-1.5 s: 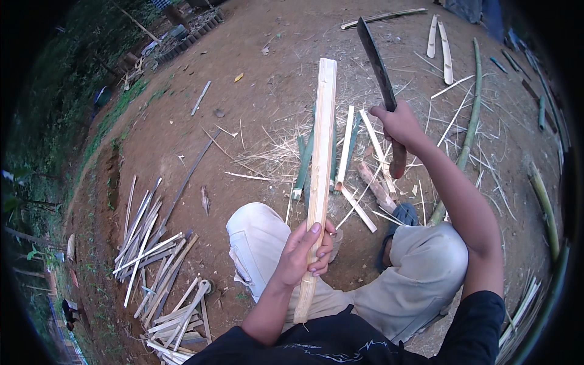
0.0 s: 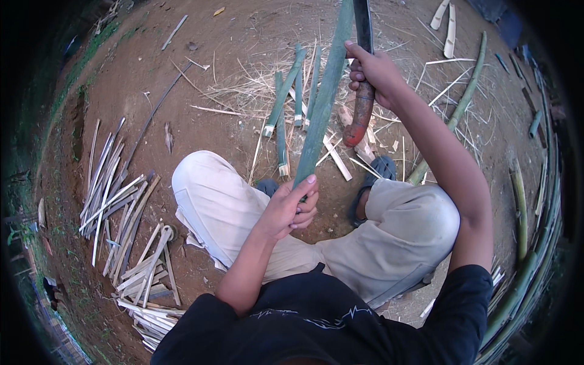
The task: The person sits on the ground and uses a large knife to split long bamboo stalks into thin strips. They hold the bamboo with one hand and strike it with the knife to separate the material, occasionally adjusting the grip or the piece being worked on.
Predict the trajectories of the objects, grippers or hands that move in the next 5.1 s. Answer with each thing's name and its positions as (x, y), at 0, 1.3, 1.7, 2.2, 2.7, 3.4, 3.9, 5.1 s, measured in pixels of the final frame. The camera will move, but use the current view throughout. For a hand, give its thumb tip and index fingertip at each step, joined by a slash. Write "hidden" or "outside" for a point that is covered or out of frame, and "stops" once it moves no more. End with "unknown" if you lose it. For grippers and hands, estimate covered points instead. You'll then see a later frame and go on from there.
flat green and pale bamboo strip: (326, 100) (285, 173) (285, 174) (288, 174) (288, 176) (284, 171) (279, 164) (274, 154)
large knife with reddish handle: (365, 46) (268, 214) (265, 215) (272, 205) (291, 186) (330, 163) (333, 152) (319, 153)
left hand: (304, 171)/(312, 196) (264, 216)/(262, 201) (265, 212)/(267, 206) (271, 211)/(269, 215) (273, 211)/(271, 212) (259, 208)/(259, 207) (248, 196)/(247, 198) (230, 179)/(229, 171)
right hand: (345, 45)/(346, 57) (306, 242)/(294, 211) (312, 235)/(299, 205) (311, 223)/(303, 202) (322, 203)/(315, 189) (346, 180)/(348, 180) (340, 168)/(342, 168) (330, 172)/(332, 171)

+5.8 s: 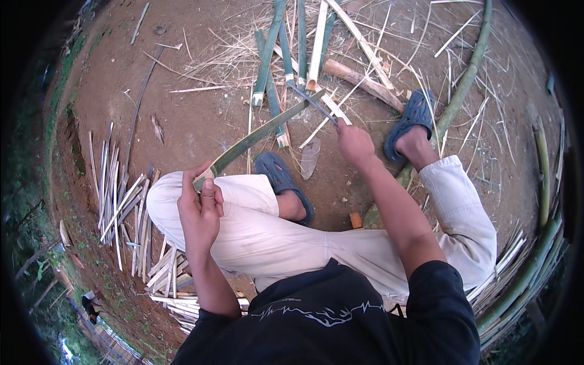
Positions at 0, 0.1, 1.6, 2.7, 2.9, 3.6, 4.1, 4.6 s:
flat green and pale bamboo strip: (258, 134) (259, 135) (256, 143) (262, 144) (266, 148) (269, 143) stops
large knife with reddish handle: (327, 114) (323, 111) (275, 164) (271, 165) (254, 190) (280, 157) (273, 162) (324, 115)
left hand: (209, 176)/(211, 164) (213, 182)/(215, 170) (231, 191)/(224, 163) (239, 189)/(231, 180) (246, 195)/(239, 184) (251, 189)/(250, 184) (238, 191)/(245, 192) (239, 188)/(245, 192)
right hand: (338, 129)/(340, 126) (334, 128)/(336, 124) (291, 193)/(291, 173) (296, 197)/(288, 173) (290, 207)/(281, 181) (302, 188)/(298, 162) (307, 185)/(300, 166) (334, 139)/(334, 133)

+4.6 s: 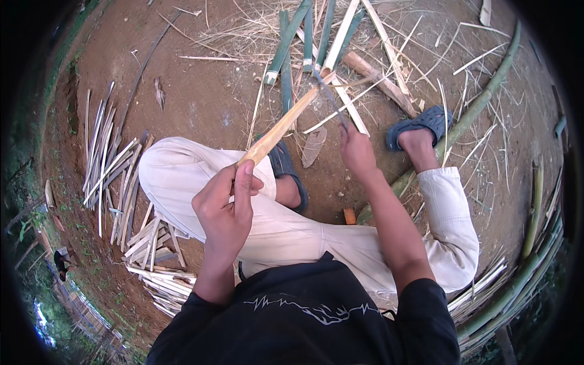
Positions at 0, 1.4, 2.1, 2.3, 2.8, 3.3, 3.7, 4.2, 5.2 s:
flat green and pale bamboo strip: (285, 123) (288, 120) (288, 126) (286, 126) (291, 126) (300, 126) (318, 145) (329, 143) (347, 135)
large knife with reddish handle: (337, 108) (279, 159) (303, 147) (327, 124) (337, 116) (354, 105) (349, 138) (353, 136) (383, 129)
left hand: (248, 166)/(251, 171) (238, 180)/(249, 153) (245, 183)/(251, 158) (238, 189)/(246, 161) (247, 188)/(256, 161) (251, 191)/(263, 162) (294, 229)/(294, 205) (310, 203)/(304, 191) (313, 195)/(322, 211)
right hand: (343, 133)/(344, 128) (308, 188)/(304, 162) (329, 166)/(327, 149) (339, 150)/(338, 138) (348, 135)/(350, 128) (356, 115)/(360, 119) (342, 125)/(337, 135) (335, 134)/(338, 127) (364, 122)/(367, 115)

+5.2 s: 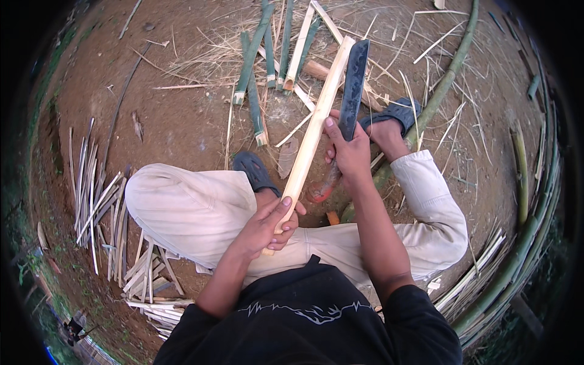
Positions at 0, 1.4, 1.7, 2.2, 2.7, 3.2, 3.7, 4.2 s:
flat green and pale bamboo strip: (313, 137) (267, 196) (274, 194) (273, 193) (274, 191) (270, 196) (267, 194) (265, 198)
large knife with reddish handle: (347, 126) (281, 191) (304, 166) (289, 184) (292, 169) (282, 196) (303, 162) (289, 181)
left hand: (289, 199)/(301, 213) (260, 248)/(273, 228) (269, 245)/(280, 223) (269, 245)/(280, 222) (267, 247)/(277, 225) (261, 246)/(273, 225) (250, 240)/(269, 221) (247, 239)/(267, 221)
right hand: (327, 122)/(330, 116) (299, 208)/(309, 200) (314, 190)/(323, 183) (310, 190)/(317, 184) (312, 178)/(318, 173) (303, 197)/(305, 188) (309, 181)/(315, 176) (310, 182)/(313, 177)

